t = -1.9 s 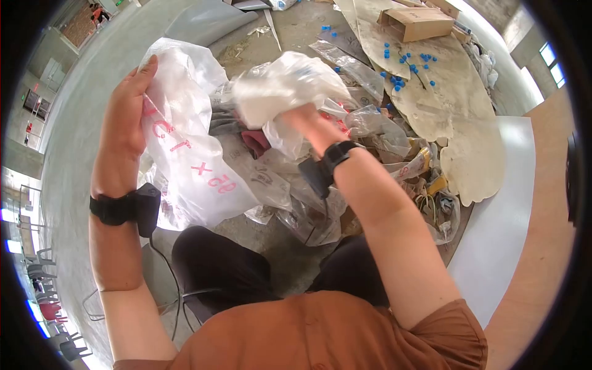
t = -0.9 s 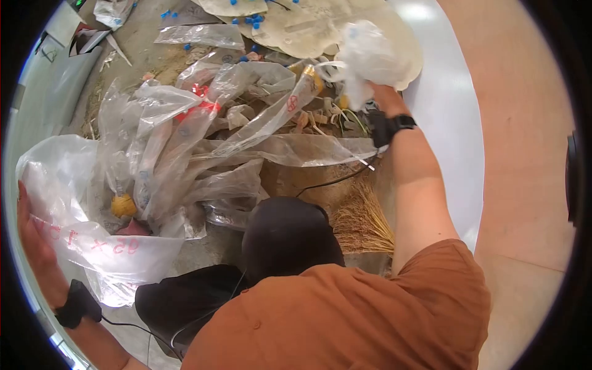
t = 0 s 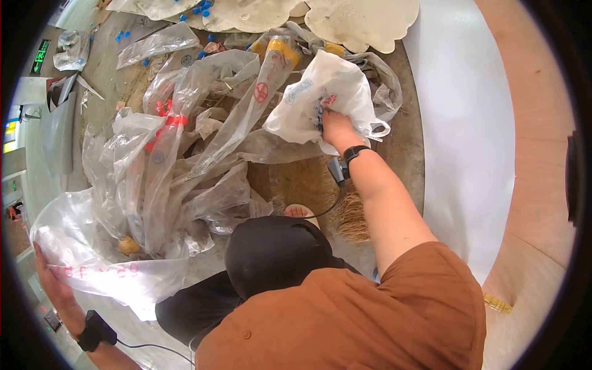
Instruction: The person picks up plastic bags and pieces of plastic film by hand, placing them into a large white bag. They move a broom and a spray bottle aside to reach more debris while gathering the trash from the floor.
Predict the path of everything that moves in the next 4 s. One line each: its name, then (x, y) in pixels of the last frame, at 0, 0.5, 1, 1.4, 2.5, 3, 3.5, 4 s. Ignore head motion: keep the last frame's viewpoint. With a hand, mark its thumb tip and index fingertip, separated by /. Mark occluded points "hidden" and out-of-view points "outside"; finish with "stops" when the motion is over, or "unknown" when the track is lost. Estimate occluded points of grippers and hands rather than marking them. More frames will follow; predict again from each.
large white woven sack with red writing: (100, 261) (98, 256) (97, 256) (98, 260) (88, 281) (95, 280) (98, 268) (93, 256)
small white plastic bag with blue print: (324, 100) (359, 156) (299, 105) (286, 133) (119, 110) (73, 149) (408, 16) (367, 75)
left hand: (36, 244)/(44, 233) (36, 239)/(46, 228) (37, 241)/(45, 230) (38, 246)/(46, 236) (35, 267)/(40, 253) (32, 256)/(35, 245) (45, 256)/(52, 242) (41, 241)/(51, 232)
right hand: (324, 124)/(325, 115) (359, 171)/(358, 166) (308, 122)/(304, 119) (296, 149)/(294, 147) (123, 130)/(115, 121) (75, 143)/(79, 136) (400, 30)/(406, 29) (351, 91)/(363, 85)

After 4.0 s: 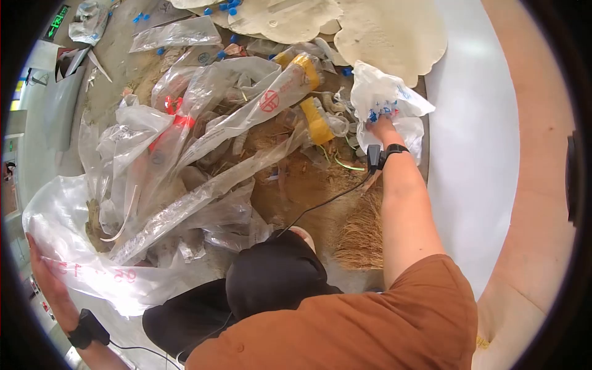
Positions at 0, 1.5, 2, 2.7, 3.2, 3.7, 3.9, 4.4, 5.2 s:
large white woven sack with red writing: (83, 257) (97, 288) (91, 272) (89, 258) (90, 249) (88, 260) (89, 276) (91, 290) (92, 267)
small white plastic bag with blue print: (387, 106) (96, 159) (407, 61) (363, 88) (387, 98) (341, 57) (185, 90) (91, 140) (360, 83)
left hand: (29, 236)/(40, 224) (25, 258)/(31, 242) (32, 248)/(40, 234) (30, 236)/(42, 225) (31, 225)/(43, 215) (30, 242)/(38, 227) (28, 253)/(35, 239) (28, 266)/(35, 249) (33, 245)/(44, 230)
right hand: (369, 120)/(381, 116) (90, 160)/(110, 141) (409, 68)/(418, 68) (361, 133)/(371, 109) (371, 125)/(380, 120) (317, 84)/(325, 74) (180, 114)/(193, 100) (95, 140)/(117, 126) (341, 113)/(352, 108)

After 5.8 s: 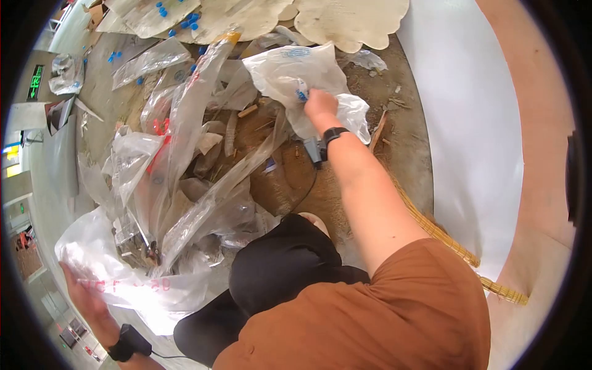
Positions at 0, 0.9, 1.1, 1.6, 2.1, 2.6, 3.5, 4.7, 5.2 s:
large white woven sack with red writing: (120, 273) (132, 293) (122, 291) (122, 288) (119, 284) (130, 281) (125, 291) (125, 279) (127, 281)
small white plastic bag with blue print: (301, 85) (74, 221) (101, 199) (275, 61) (274, 95) (331, 102) (143, 167) (389, 123) (367, 103)
clear plastic sleeve with yellow tape: (227, 180) (141, 243) (151, 212) stops
green wire: (333, 142) (333, 142) (333, 142) (333, 142) (326, 130) (319, 119) hidden (258, 117) (258, 117)
left hand: (64, 261)/(73, 249) (66, 281)/(70, 268) (68, 285)/(73, 270) (67, 276)/(75, 260) (67, 277)/(73, 262) (67, 267)/(74, 251) (66, 275)/(73, 261) (70, 267)/(79, 254) (72, 269)/(79, 255)
right hand: (313, 98)/(311, 98) (105, 237)/(112, 221) (123, 191)/(134, 180) (288, 76)/(295, 74) (279, 116)/(283, 111) (331, 101)/(328, 104) (143, 156)/(159, 150) (367, 137)/(375, 139) (341, 93)/(340, 92)

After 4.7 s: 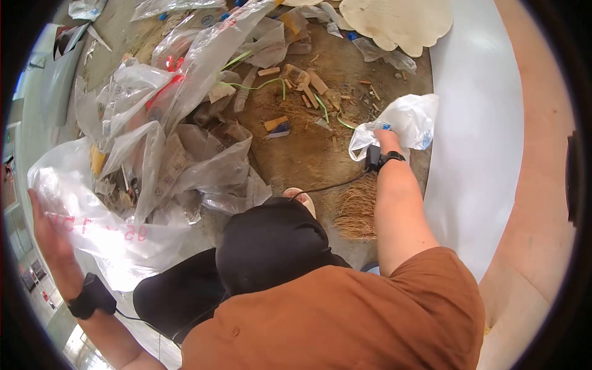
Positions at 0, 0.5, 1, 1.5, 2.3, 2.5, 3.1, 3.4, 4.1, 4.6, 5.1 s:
large white woven sack with red writing: (92, 217) (94, 221) (87, 240) (91, 245) (77, 231) (79, 227) (82, 229) (84, 231) (84, 213) (69, 196) (77, 217)
small white plastic bag with blue print: (400, 125) (391, 97) (94, 126) (227, 74) (270, 135) (262, 139) (266, 131) (274, 99) outside (237, 17) (260, 35)
clear plastic sleeve with red logo and yellow tape: (217, 46) (217, 46) (217, 46) (217, 46) (217, 46) (217, 46) (217, 46) (217, 46) (217, 46) (217, 46) (212, 88)
left hand: (35, 190)/(49, 178) (36, 194)/(48, 178) (24, 213)/(32, 198) (29, 226)/(38, 212) (27, 216)/(36, 195) (29, 210)/(37, 192) (30, 217)/(38, 198) (31, 216)/(40, 197) (32, 203)/(43, 187) (30, 208)/(43, 196) (31, 208)/(44, 199)
right hand: (376, 131)/(382, 136) (371, 80)/(368, 79) (98, 143)/(112, 127) (234, 87)/(250, 80) (264, 161)/(269, 158) (257, 164)/(261, 161) (263, 154)/(265, 152) (281, 128)/(283, 126) (281, 27)/(285, 17) (251, 50)/(242, 15) (259, 53)/(264, 48)

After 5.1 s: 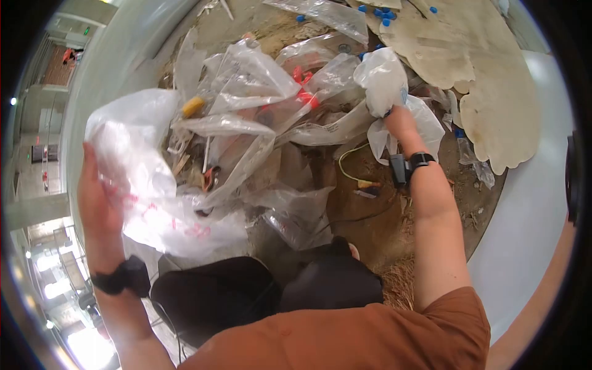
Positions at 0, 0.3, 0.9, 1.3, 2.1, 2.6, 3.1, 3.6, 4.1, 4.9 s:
large white woven sack with red writing: (148, 185) (129, 198) (90, 204) (100, 205) (117, 167) (122, 154) (108, 159) (107, 174) (117, 166) (122, 151)
small white plastic bag with blue print: (393, 97) (346, 91) (184, 155) (136, 146) (330, 68) (330, 101) (183, 125) (177, 172) (222, 100) (320, 57)
clear plastic sleeve with red logo and yellow tape: (338, 128) (297, 155) hidden hidden (199, 160) (199, 160) hidden hidden hidden hidden
clear plastic film with red tape: (303, 94) (303, 94) (303, 94) (303, 94) (303, 94) (294, 94) (162, 97) (153, 152) (159, 122) (159, 122)
left hand: (90, 144)/(111, 141) (67, 152)/(88, 139) (48, 182)/(61, 171) (54, 172)/(63, 163) (74, 142)/(89, 132) (78, 136)/(93, 130) (68, 148)/(85, 141) (65, 181)/(80, 175) (71, 156)/(92, 148) (72, 169)/(92, 157)
right hand: (386, 114)/(391, 110) (345, 118)/(349, 112) (180, 185)/(184, 181) (148, 156)/(149, 146) (339, 111)/(343, 84) (289, 109)/(291, 102) (155, 138)/(155, 134) (171, 200)/(174, 194) (204, 135)/(203, 121) (302, 72)/(299, 62)

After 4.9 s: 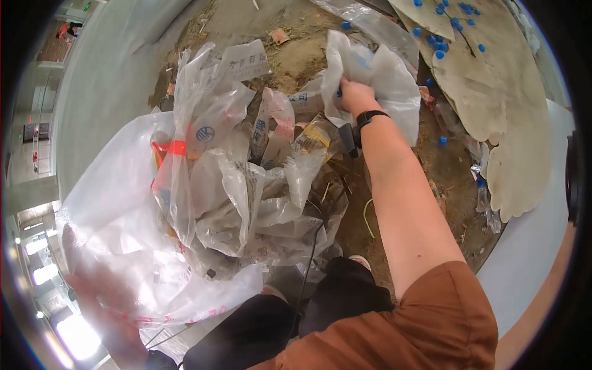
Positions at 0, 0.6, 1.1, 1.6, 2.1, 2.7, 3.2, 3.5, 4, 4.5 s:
large white woven sack with red writing: (130, 231) (136, 245) (126, 277) (125, 284) (121, 283) (126, 301) (104, 290) (106, 294) (109, 300) (112, 299)
small white plastic bag with blue print: (370, 83) (340, 141) (338, 141) (342, 142) (346, 152) (235, 214) (202, 223) (199, 226) (175, 213) (241, 168)
clear plastic film with red tape: (174, 150) (174, 150) (174, 150) (174, 150) (174, 150) (150, 197) (147, 182) (155, 190) (134, 229) (122, 269)
left hand: (69, 279)/(89, 248) (75, 274)/(93, 249) (70, 300)/(83, 262) (77, 306)/(89, 271) (68, 300)/(84, 267) (75, 307)/(89, 276) (72, 303)/(84, 273) unknown
right hand: (347, 98)/(343, 82) (307, 149)/(311, 136) (303, 167)/(305, 155) (306, 163)/(312, 145) (309, 157)/(311, 153) (165, 220)/(161, 222) (166, 247)/(165, 241) (181, 254)/(180, 247) (184, 241)/(181, 228) (231, 162)/(252, 138)

